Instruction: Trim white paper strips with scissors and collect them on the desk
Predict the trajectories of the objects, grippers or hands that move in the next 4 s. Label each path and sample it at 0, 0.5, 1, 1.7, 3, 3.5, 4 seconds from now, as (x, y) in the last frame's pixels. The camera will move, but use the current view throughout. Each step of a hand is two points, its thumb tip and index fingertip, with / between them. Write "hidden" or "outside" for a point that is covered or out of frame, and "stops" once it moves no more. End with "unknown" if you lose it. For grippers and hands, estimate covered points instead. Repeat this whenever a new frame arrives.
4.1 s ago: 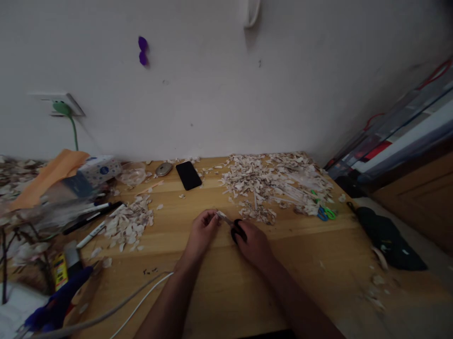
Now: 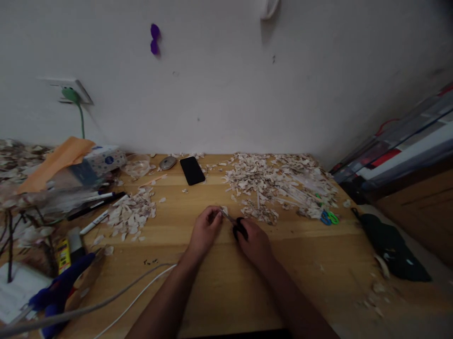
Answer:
black-handled scissors: (236, 225) (236, 222) (245, 218) (240, 222) (253, 214) (254, 214) (263, 212)
small white paper strip: (224, 210) (217, 212) (218, 215) (228, 220) (231, 217) (229, 216) hidden
left hand: (224, 213)/(223, 213) (222, 214)/(221, 215) (217, 213)/(219, 213) (233, 219)/(235, 222) (226, 218)/(231, 218) (224, 217)/(230, 217) (203, 201)/(200, 200)
right hand: (238, 229)/(235, 224) (240, 229)/(235, 223) (244, 224)/(241, 224) (236, 227)/(234, 221) (247, 217)/(244, 215) (249, 217)/(246, 213) (256, 213)/(254, 214)

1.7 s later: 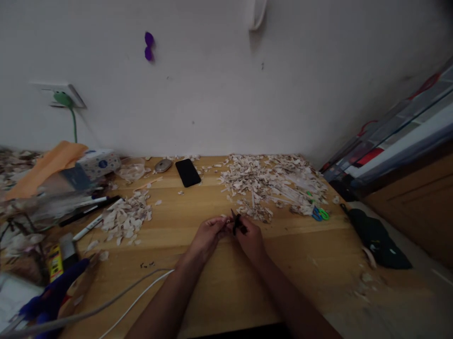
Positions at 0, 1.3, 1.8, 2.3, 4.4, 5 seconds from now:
black-handled scissors: (236, 221) (249, 214) (249, 213) (258, 211) (225, 221) (213, 216)
left hand: (229, 219)/(231, 221) (222, 219)/(227, 218) (221, 217)/(226, 217) (200, 202)/(197, 202) (229, 214)/(229, 219) (214, 210)/(214, 206)
right hand: (233, 227)/(231, 221) (243, 216)/(240, 215) (245, 217)/(242, 213) (251, 212)/(250, 214) unknown

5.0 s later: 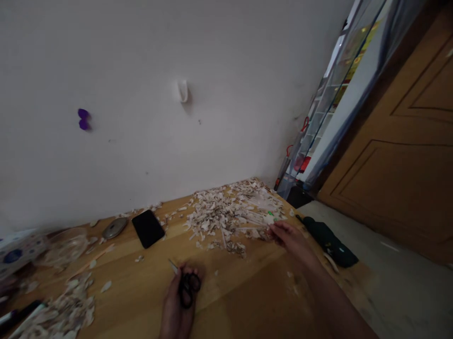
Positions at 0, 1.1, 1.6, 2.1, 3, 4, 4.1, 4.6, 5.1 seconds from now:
black-handled scissors: (184, 282) (193, 296) (188, 299) (191, 296) (184, 286) (175, 287) (175, 286) (172, 288) (197, 275)
wider white paper piece: hidden (216, 319) (206, 294) (198, 273) (204, 275) (190, 274) (192, 274) (181, 275) (151, 272)
left hand: (183, 271)/(183, 266) (198, 273)/(203, 272) (193, 274)/(198, 267) (196, 275)/(199, 278) (202, 277)/(196, 270) (191, 274)/(188, 277) (190, 274)/(186, 276) (180, 275)/(176, 278) (155, 275)/(150, 275)
right hand: (269, 227)/(268, 229) (226, 304)/(222, 298) (216, 308)/(212, 293) (204, 274)/(205, 261) (204, 272)/(207, 271) (209, 284)/(216, 259) (188, 295)/(196, 272) (185, 305)/(176, 291) (198, 285)/(198, 271)

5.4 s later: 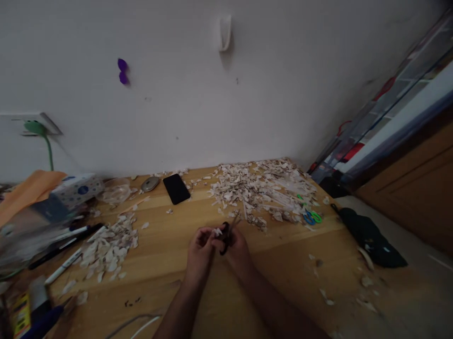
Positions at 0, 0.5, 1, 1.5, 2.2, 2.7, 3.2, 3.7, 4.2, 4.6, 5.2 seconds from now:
left hand: (216, 232)/(213, 233) (214, 231)/(210, 229) (215, 231)/(215, 234) (217, 232)/(216, 232) (217, 233)/(211, 227) (220, 236)/(214, 226) (217, 234)/(212, 228) (218, 234)/(213, 229) (210, 231)/(205, 227) (215, 233)/(212, 225) (209, 231)/(208, 231)
right hand: (214, 239)/(219, 229) (219, 232)/(223, 230) (216, 235)/(220, 232) (217, 233)/(221, 231) (217, 235)/(221, 232) (218, 233)/(224, 228) (219, 234)/(223, 229) (219, 233)/(220, 230) (216, 237)/(216, 234) (218, 233)/(221, 231) (221, 231)/(223, 232)

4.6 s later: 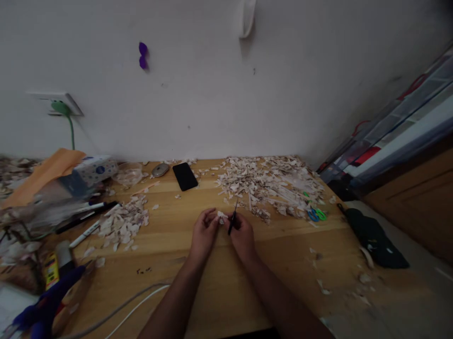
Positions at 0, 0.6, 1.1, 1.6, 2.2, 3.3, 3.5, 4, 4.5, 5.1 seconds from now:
black-handled scissors: (234, 218) (237, 215) (218, 229) stops
wider white paper piece: (222, 217) (216, 213) (195, 208) (204, 210) (203, 206) (207, 212) (207, 213) (207, 212) (210, 213) (210, 214)
left hand: (221, 218)/(217, 211) (215, 215)/(213, 216) (200, 210)/(197, 212) (207, 213)/(205, 214) (205, 210)/(205, 215) (209, 212)/(210, 216) stops
right hand: (223, 219)/(226, 217) (226, 216)/(227, 218) (216, 234)/(220, 233) (216, 232)/(221, 235) (218, 232)/(221, 233) stops

